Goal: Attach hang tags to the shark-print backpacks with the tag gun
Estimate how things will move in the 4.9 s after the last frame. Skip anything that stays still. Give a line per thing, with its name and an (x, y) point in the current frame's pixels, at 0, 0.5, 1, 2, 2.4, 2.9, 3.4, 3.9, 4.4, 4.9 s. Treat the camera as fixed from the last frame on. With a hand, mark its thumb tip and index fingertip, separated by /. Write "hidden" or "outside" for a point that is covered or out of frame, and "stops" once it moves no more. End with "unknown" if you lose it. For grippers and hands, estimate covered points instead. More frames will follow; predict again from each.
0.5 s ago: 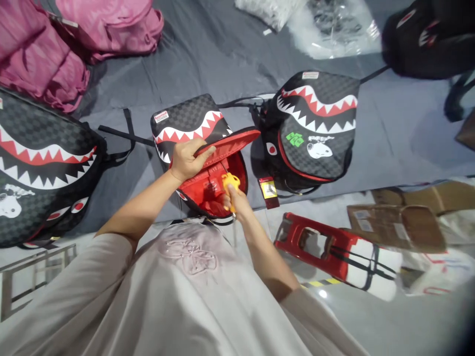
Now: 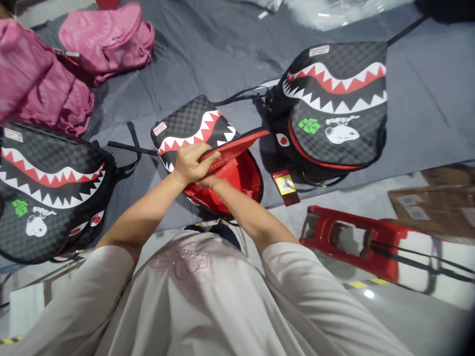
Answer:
yellow tag gun: (237, 180) (235, 174) (233, 168) (215, 190) (224, 192) (217, 185) (210, 178) (206, 177) (205, 173) (217, 164)
checkered shark-print backpack: (208, 156) (192, 160) (188, 162) (181, 162) (188, 161) (194, 160) (200, 159) (204, 159) stops
left hand: (219, 155)/(211, 159) (209, 159)/(202, 163) (206, 156)/(201, 159) (200, 146)/(196, 149) unknown

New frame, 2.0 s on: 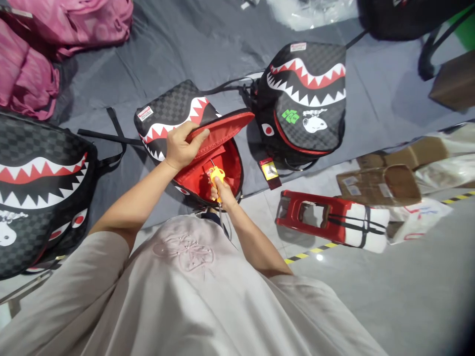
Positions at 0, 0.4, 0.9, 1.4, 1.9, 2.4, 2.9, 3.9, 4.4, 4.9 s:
yellow tag gun: (217, 177) (228, 178) (220, 171) (213, 165) (209, 163) (207, 160) (220, 150) (230, 152) (235, 153) (226, 152)
checkered shark-print backpack: (190, 146) (195, 146) (200, 145) (204, 144) (209, 144) (201, 144) (204, 144) (208, 148) hidden hidden
right hand: (215, 173)/(212, 183) (217, 176)/(222, 183) unknown

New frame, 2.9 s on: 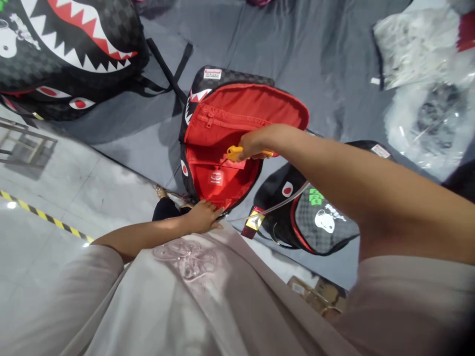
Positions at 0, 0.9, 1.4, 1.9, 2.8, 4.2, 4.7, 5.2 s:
yellow tag gun: (237, 153) (243, 161) (246, 166) (240, 160) (229, 194) (265, 217) (267, 202) (276, 192)
checkered shark-print backpack: (230, 138) (230, 145) hidden hidden (234, 137) (224, 140) (253, 153) (246, 169)
left hand: (223, 220)/(223, 207) (212, 209)/(211, 206) unknown

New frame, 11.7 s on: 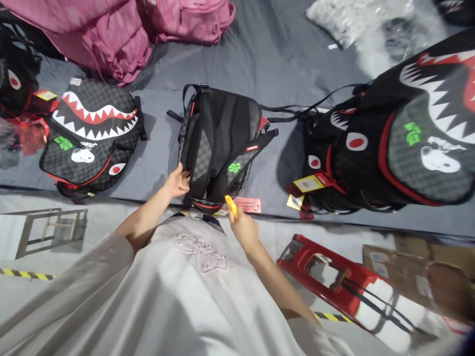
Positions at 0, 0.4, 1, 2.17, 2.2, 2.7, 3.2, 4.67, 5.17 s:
yellow tag gun: (231, 206) (238, 197) (239, 200) (231, 230) (224, 230) (231, 214) (233, 216) (227, 194) hidden
checkered shark-print backpack: (219, 146) (221, 146) (218, 148) (224, 146) (218, 147) (235, 141) (223, 134) (245, 145) (236, 151)
left hand: (181, 164)/(189, 172) (179, 163)/(190, 172) (178, 161)/(195, 166) (211, 184)/(204, 170) (213, 191)/(205, 170) (241, 171)/(244, 145) (227, 223)/(226, 219) (250, 128)/(231, 138) (224, 131)/(213, 152)
right hand: (231, 211)/(236, 210) (234, 202)/(240, 201) (236, 204)/(241, 204) (225, 233)/(227, 232) (222, 233)/(224, 232) (226, 221)/(231, 220) (230, 226)/(236, 224) (226, 194)/(234, 196) unknown

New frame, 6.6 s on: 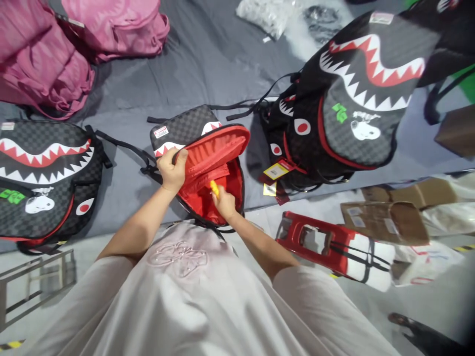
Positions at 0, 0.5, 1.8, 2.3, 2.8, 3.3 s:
yellow tag gun: (215, 188) (214, 187) (211, 167) (213, 163) stops
checkered shark-print backpack: (200, 163) (198, 162) (196, 151) hidden hidden hidden
left hand: (184, 148)/(178, 162) (201, 148)/(192, 157) (211, 205)/(211, 199) unknown
right hand: (216, 190)/(221, 186) (218, 188)/(221, 187) (210, 172)/(218, 174) (213, 168)/(220, 170) (209, 171)/(217, 172) (215, 171)/(222, 174)

